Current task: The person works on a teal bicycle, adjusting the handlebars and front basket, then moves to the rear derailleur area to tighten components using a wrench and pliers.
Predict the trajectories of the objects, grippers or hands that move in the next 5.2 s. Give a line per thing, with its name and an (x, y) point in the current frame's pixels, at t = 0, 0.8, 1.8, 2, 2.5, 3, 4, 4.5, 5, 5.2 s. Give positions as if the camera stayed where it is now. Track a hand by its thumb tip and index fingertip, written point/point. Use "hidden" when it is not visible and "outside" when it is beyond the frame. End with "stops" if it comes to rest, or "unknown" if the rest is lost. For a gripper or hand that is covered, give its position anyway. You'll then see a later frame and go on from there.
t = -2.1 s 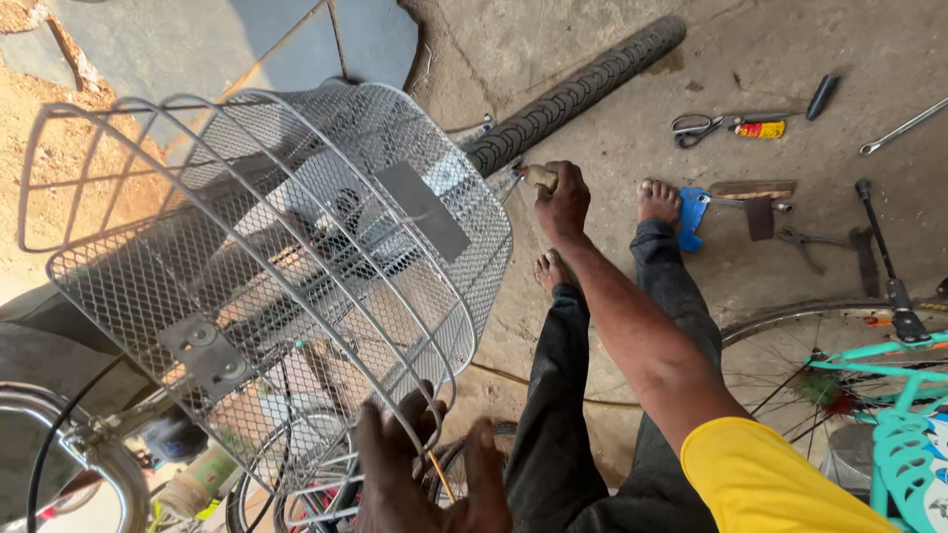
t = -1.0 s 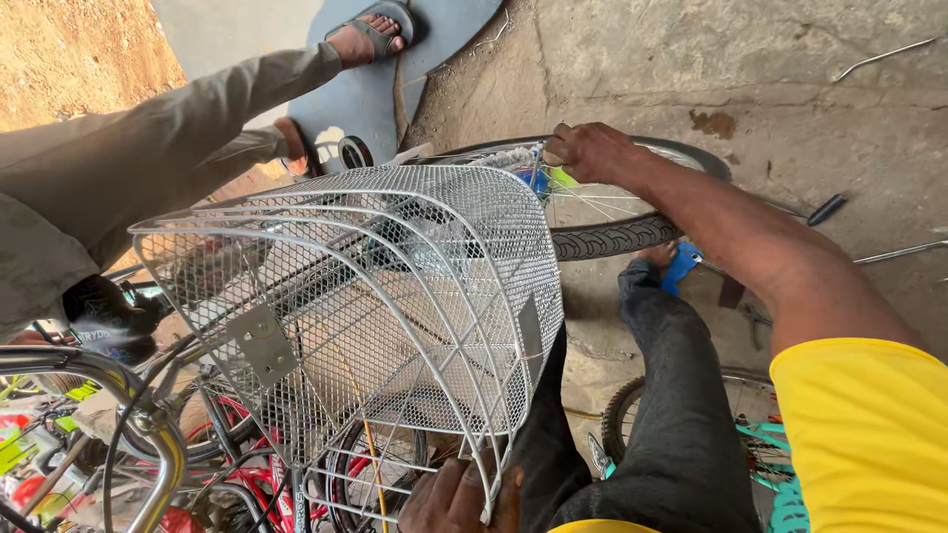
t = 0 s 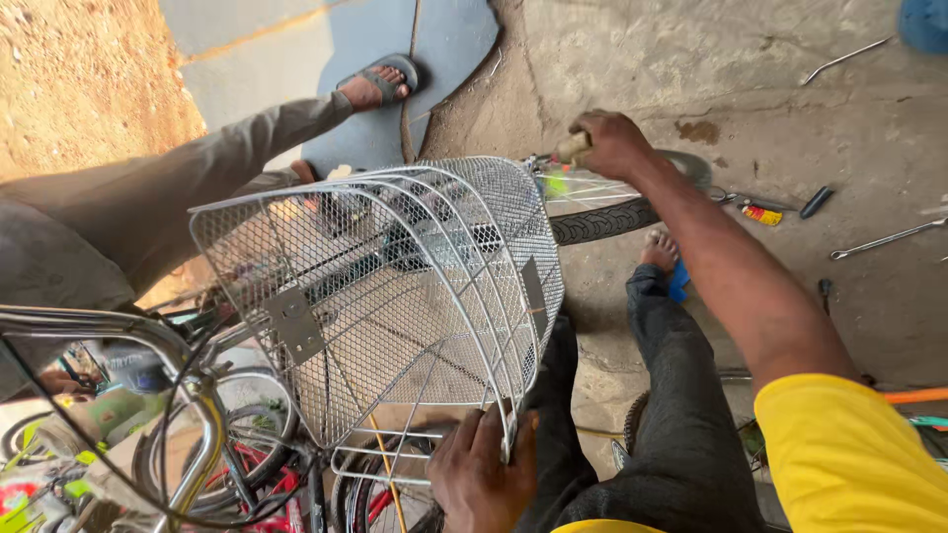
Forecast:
small oil bottle with red cap: (573, 147) outside outside outside outside outside outside outside hidden hidden
grey bicycle with rectangular mesh basket: (388, 266) (438, 309) (300, 439) (300, 439) (300, 439) (300, 439) hidden hidden hidden hidden
left hand: (528, 417)/(503, 404) (525, 364)/(478, 352) outside outside outside (654, 456)/(669, 430) outside outside unknown
right hand: (581, 157)/(576, 131) outside outside outside outside outside outside outside unknown

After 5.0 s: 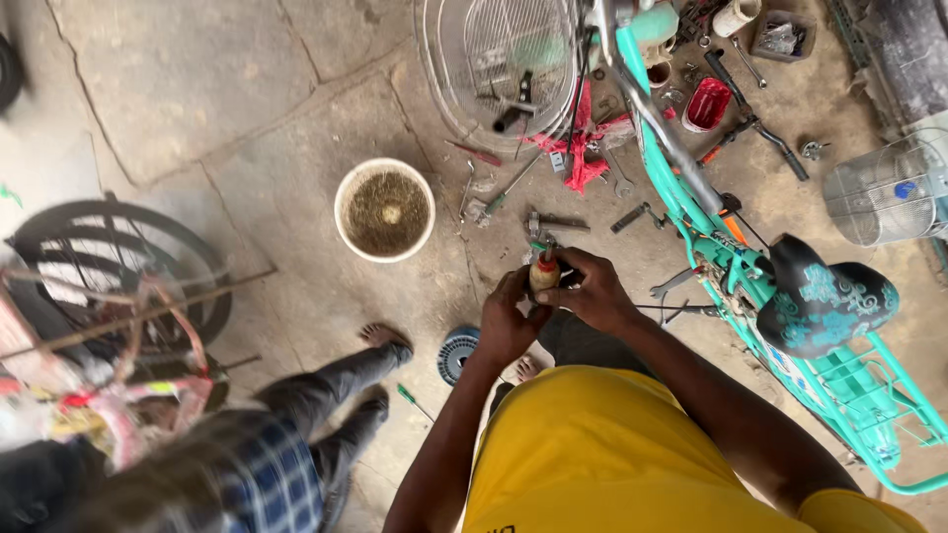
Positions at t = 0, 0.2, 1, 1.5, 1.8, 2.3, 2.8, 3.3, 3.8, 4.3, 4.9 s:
small oil bottle with red cap: (544, 275) (602, 181) (706, 205) (753, 74) hidden hidden hidden hidden hidden hidden hidden
teal bicycle with round wire basket: (704, 230) (704, 230) (704, 230) (704, 230) (704, 230) (704, 230) (704, 230) (704, 230) (704, 230) (678, 194) (685, 194)
black brake lever: (520, 98) (520, 98) (520, 98) (520, 98) (520, 98) (520, 98) (517, 86) (518, 35) (632, 74) (806, 249) (732, 165)
left hand: (547, 299)/(533, 263) (522, 244)/(512, 215) (504, 124)/(502, 117) (498, 132)/(492, 125) (494, 126)/(485, 119) (484, 113)/(485, 107) (516, 101)/(505, 98) (505, 61)/(499, 50) (609, 120)/(607, 97) (664, 184)/(691, 154) (610, 147)/(634, 131)
right hand: (539, 294)/(543, 258) (587, 207)/(614, 169) (699, 206)/(715, 207) (731, 81)/(759, 69) (777, 24)/(812, 8) (767, 160)/(777, 154) (776, 179)/(788, 172) (715, 159)/(728, 144) (626, 132)/(597, 124) (768, 225)/(751, 232) (693, 183)/(664, 171)

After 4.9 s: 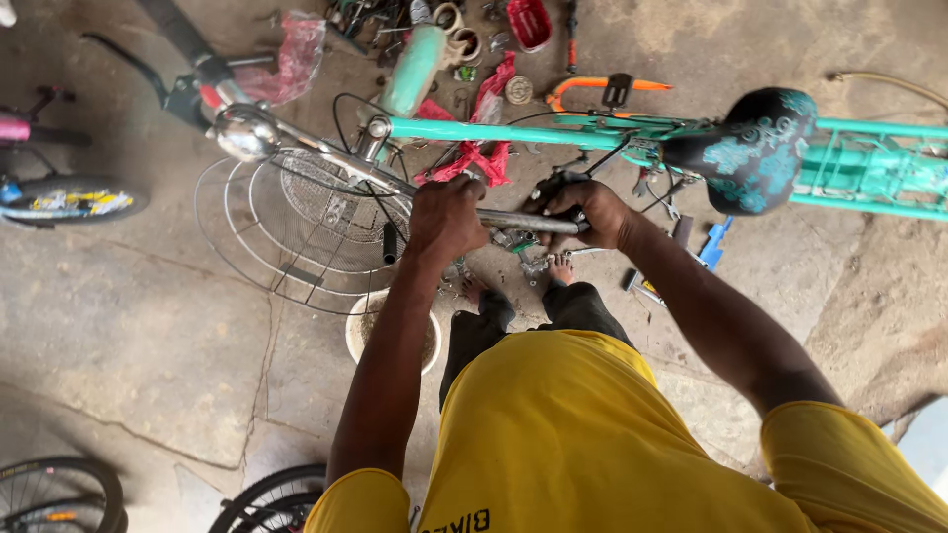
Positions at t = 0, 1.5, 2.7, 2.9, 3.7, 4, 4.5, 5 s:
black brake lever: (560, 190) (534, 245) (470, 255) (456, 264) (466, 264) (480, 256) (498, 257) (503, 258)
left hand: (473, 224)/(478, 195) (526, 262)/(524, 252) (444, 229)/(477, 216) (433, 222)/(457, 229) (440, 219)/(469, 245) (446, 207)/(474, 231) (460, 212)/(483, 232) (460, 218)/(485, 231)
right hand: (554, 201)/(527, 208) (537, 240)/(536, 216) (492, 240)/(489, 242) (485, 261)/(484, 249) (520, 270)/(493, 252) (513, 257)/(501, 239) (542, 256)/(532, 239) (535, 256)/(519, 230)

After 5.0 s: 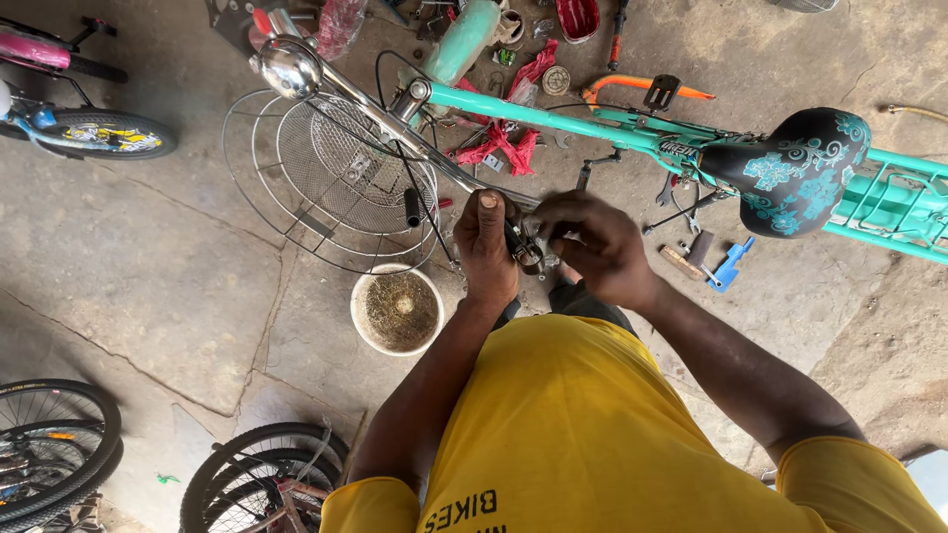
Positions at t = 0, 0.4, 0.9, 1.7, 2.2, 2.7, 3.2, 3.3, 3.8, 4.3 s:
teal bicycle with round wire basket: (610, 135) (610, 135) (613, 126) (608, 114) (604, 124) (599, 141) (582, 135) (580, 128) (583, 125) (571, 139)
black brake lever: (523, 244) (553, 233) (646, 193) (601, 206) (592, 222) (591, 239) (544, 243) (556, 228) (523, 217) (534, 210)
left hand: (484, 200)/(506, 216) (528, 197)/(545, 208) (496, 164)/(491, 159) (507, 176)/(499, 185) (507, 186)/(500, 190) (474, 162)/(467, 174) (463, 176)/(461, 172) (464, 171)/(460, 169) (473, 167)/(468, 167) (473, 168)/(467, 173)
right hand: (553, 248)/(541, 220) (572, 243)/(551, 215) (622, 207)/(619, 186) (571, 209)/(572, 211) (562, 228)/(558, 234) (542, 259)/(524, 221) (510, 267)/(492, 240) (508, 252)/(502, 238) (505, 242)/(489, 217) (481, 231)/(498, 225)

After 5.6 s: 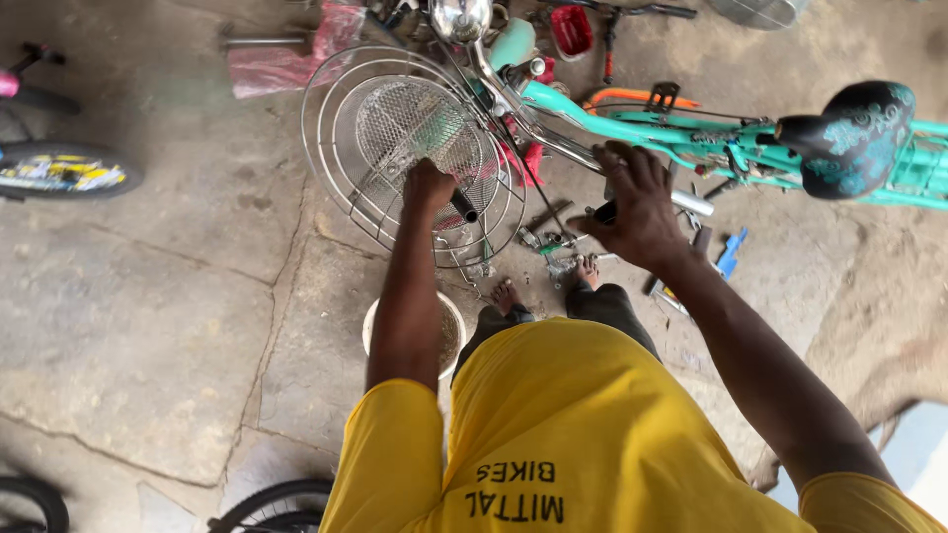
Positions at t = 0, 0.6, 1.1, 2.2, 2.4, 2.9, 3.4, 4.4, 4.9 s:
teal bicycle with round wire basket: (659, 141) (697, 118) (749, 134) (734, 113) (727, 105) (723, 97) (711, 106) (716, 115) (712, 118)
black brake lever: (606, 212) (629, 192) stops
black rubber handlebar grip: (461, 204) (486, 227) (742, 235) (695, 199) (695, 199) (695, 199) (652, 177) (649, 158) (633, 164)
left hand: (449, 176)/(435, 174) (468, 236)/(478, 225) (651, 155)/(633, 147) (607, 139)/(613, 139) (613, 135)/(617, 137) (620, 121)/(616, 125) (622, 118)/(619, 113) (625, 105)/(616, 108) (661, 135)/(628, 142)
right hand: (574, 228)/(600, 152) (612, 278)/(626, 241) (718, 255)/(738, 219) (755, 215)/(740, 200) (741, 190)/(734, 181) (762, 122)/(735, 132) (744, 144)/(717, 158) (651, 185)/(652, 166) (642, 182)/(639, 167)

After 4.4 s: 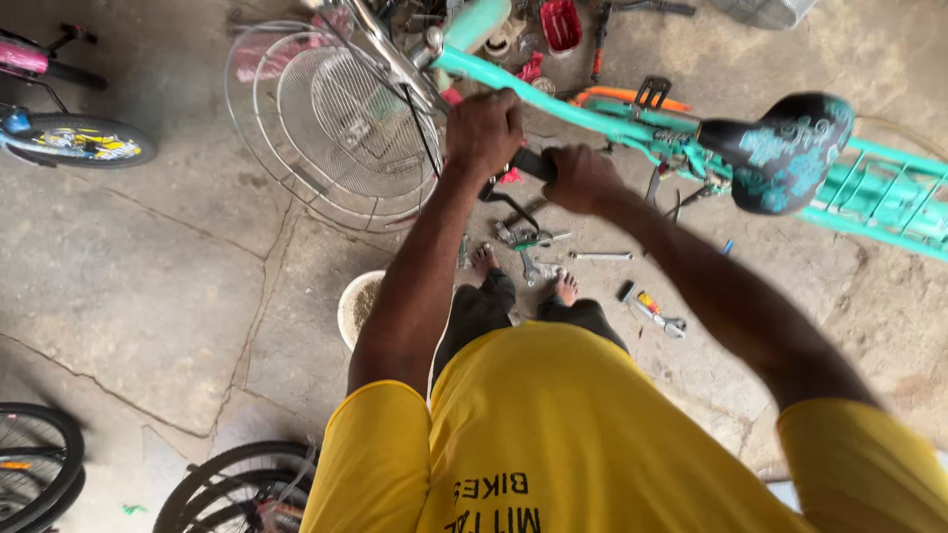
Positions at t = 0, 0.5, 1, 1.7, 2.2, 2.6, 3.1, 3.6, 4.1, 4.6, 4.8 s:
teal bicycle with round wire basket: (615, 129) (610, 131) (611, 126) (613, 121) (597, 107) (578, 106) stops
black brake lever: (499, 195) (500, 208) (500, 191) (496, 166) stops
black brake cable: (425, 145) (425, 145) (430, 145) (437, 144) (442, 149) (448, 189) (445, 200) (419, 187) (444, 207) (437, 197) (432, 191)
left hand: (517, 114)/(510, 117) (537, 148)/(515, 151) (535, 133)/(503, 155) (431, 140)/(433, 135) (447, 183)/(449, 150) (459, 205)/(461, 191) (454, 212)/(463, 194) (459, 202)/(460, 198) (474, 163)/(482, 163) (490, 165)/(497, 164) (489, 163)/(494, 162)
right hand: (547, 195)/(551, 175) (538, 191)/(543, 175) (599, 145)/(587, 153) (544, 177)/(559, 158) (549, 172)/(564, 141) (473, 231)/(476, 215) (501, 221)/(497, 206) (455, 219)/(451, 221) (486, 207)/(481, 199) (475, 193)/(470, 184) (461, 188)/(455, 178)

